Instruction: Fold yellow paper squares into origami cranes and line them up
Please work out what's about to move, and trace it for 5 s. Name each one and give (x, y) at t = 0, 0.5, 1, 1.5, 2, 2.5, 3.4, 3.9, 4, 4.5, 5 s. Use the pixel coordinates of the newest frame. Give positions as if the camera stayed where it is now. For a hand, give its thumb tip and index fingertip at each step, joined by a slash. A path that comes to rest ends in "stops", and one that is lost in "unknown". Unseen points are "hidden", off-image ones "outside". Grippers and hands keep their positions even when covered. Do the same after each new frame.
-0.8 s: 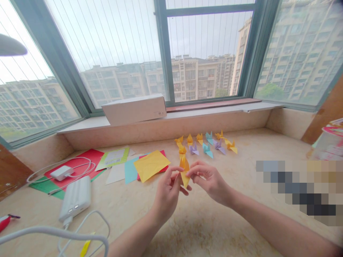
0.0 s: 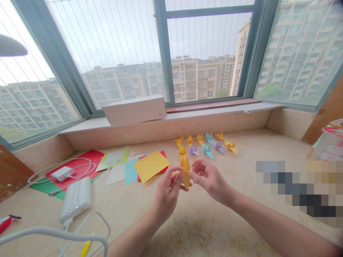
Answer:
yellow origami crane: (185, 173) (186, 171) (186, 173) (187, 174) (184, 176) (188, 174) (187, 173) (186, 175) (187, 175) (188, 177) (188, 180)
left hand: (184, 174)/(183, 171) (186, 173)/(186, 174) (188, 175)/(187, 181) (184, 172)/(186, 171) (181, 172)/(184, 167) (186, 178)/(188, 174) (187, 178)/(184, 173) (186, 175)/(182, 173) (186, 175)/(180, 168) (188, 175)/(188, 174) (187, 174)/(185, 177)
right hand: (189, 173)/(192, 169) (188, 173)/(185, 171) (187, 173)/(187, 177) (190, 171)/(187, 172) (190, 174)/(184, 168) (191, 171)/(189, 173) (190, 175)/(189, 176) (189, 175)/(190, 172) (189, 174)/(190, 173) (189, 173)/(188, 173) (189, 175)/(193, 170)

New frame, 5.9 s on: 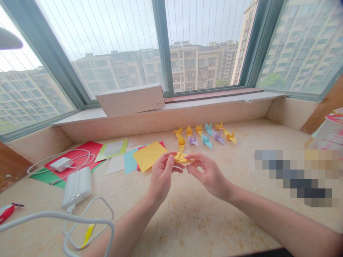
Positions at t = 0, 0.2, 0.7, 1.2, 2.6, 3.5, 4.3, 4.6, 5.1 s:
yellow origami crane: (182, 159) (187, 159) (189, 163) (188, 164) (191, 167) (186, 164) stops
left hand: (175, 155)/(178, 155) (181, 159)/(184, 158) (188, 165)/(182, 180) (192, 169)/(189, 176) (194, 172)/(191, 182) (186, 168)/(191, 159) (186, 168)/(189, 161) stops
right hand: (188, 167)/(185, 160) (190, 162)/(188, 159) (192, 156)/(189, 157) (192, 156)/(192, 156) (193, 156)/(192, 148) (187, 161)/(189, 159) (190, 161)/(190, 158) (191, 161)/(191, 160) (191, 163)/(192, 165)

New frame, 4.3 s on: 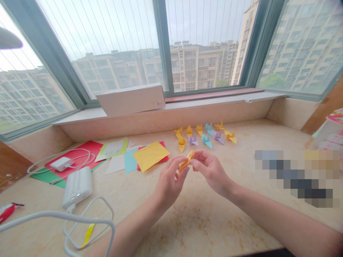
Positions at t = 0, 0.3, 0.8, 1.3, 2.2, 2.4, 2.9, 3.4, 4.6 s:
yellow origami crane: (185, 163) (186, 163) (187, 165) (186, 166) (187, 172) (186, 173) (187, 174) stops
left hand: (186, 168)/(189, 161) (186, 168)/(189, 162) (188, 170)/(190, 164) (184, 166)/(187, 162) (186, 167)/(188, 165) (183, 165)/(186, 164) (183, 162)/(184, 166) stops
right hand: (190, 161)/(190, 158) (191, 161)/(191, 160) (191, 163)/(192, 165) (192, 163)/(188, 163) (190, 164)/(188, 165) (190, 163)/(188, 163) (189, 163)/(188, 158) (187, 164)/(187, 154) (188, 163)/(190, 154)

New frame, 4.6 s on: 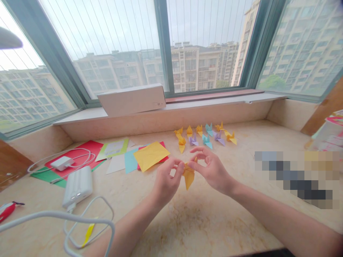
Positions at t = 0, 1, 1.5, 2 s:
yellow origami crane: (189, 174) (186, 168) (185, 170) (186, 173)
left hand: (184, 164)/(185, 168) (181, 160)/(182, 161) (184, 161)/(185, 163) (186, 163)/(187, 167)
right hand: (188, 163)/(190, 154) (189, 162)/(188, 165) stops

